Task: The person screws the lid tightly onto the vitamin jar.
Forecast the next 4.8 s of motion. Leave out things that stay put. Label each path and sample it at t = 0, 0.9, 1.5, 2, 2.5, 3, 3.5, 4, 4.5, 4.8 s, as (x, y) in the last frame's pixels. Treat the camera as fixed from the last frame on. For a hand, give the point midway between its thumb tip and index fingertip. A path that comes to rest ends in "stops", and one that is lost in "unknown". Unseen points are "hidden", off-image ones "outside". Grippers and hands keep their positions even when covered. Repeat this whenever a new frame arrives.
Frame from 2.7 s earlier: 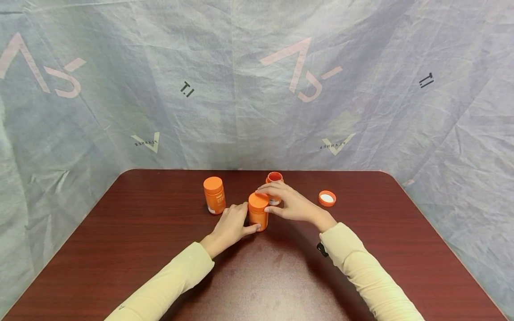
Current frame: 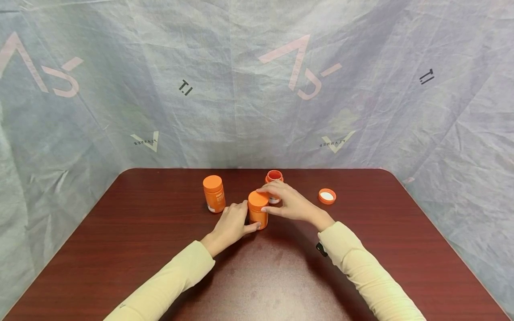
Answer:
orange vitamin jar: (258, 215) (258, 215) (258, 215) (257, 212) (251, 208) (244, 205) (239, 204) (234, 202) stops
orange jar lid: (258, 199) (258, 198) (258, 198) (257, 196) (250, 193) (243, 191) (238, 189) stops
left hand: (256, 217) (257, 217) (256, 218) (253, 216) (247, 211) (241, 209) (236, 208) (234, 203) (235, 191) (238, 188)
right hand: (260, 202) (260, 201) (261, 200) (267, 195) (281, 189) (297, 186) (313, 189) (321, 191) (323, 193) (324, 196)

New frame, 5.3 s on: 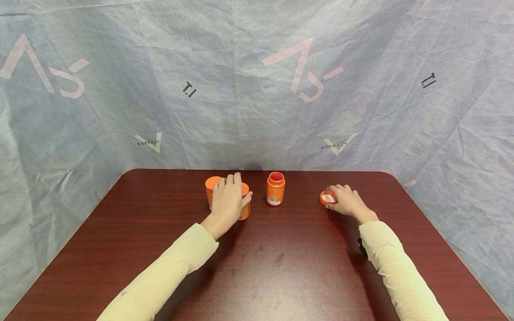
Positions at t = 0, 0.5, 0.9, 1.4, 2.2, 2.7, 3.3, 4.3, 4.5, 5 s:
open orange vitamin jar: (275, 189) (275, 189) (275, 189) (275, 189) (276, 188) (276, 189) (276, 194) (279, 203) (279, 204) (279, 208)
orange lid with white liner: (328, 198) (326, 196) (323, 192) (317, 190) (308, 189) (306, 188) (303, 188) (299, 190) stops
left hand: (246, 184) (256, 185) (264, 187) (269, 186) (274, 183) (274, 184) (276, 189) (278, 200) (279, 201) (279, 205)
right hand: (328, 198) (328, 196) (324, 192) (317, 191) (308, 190) (306, 189) (303, 190) (300, 192) stops

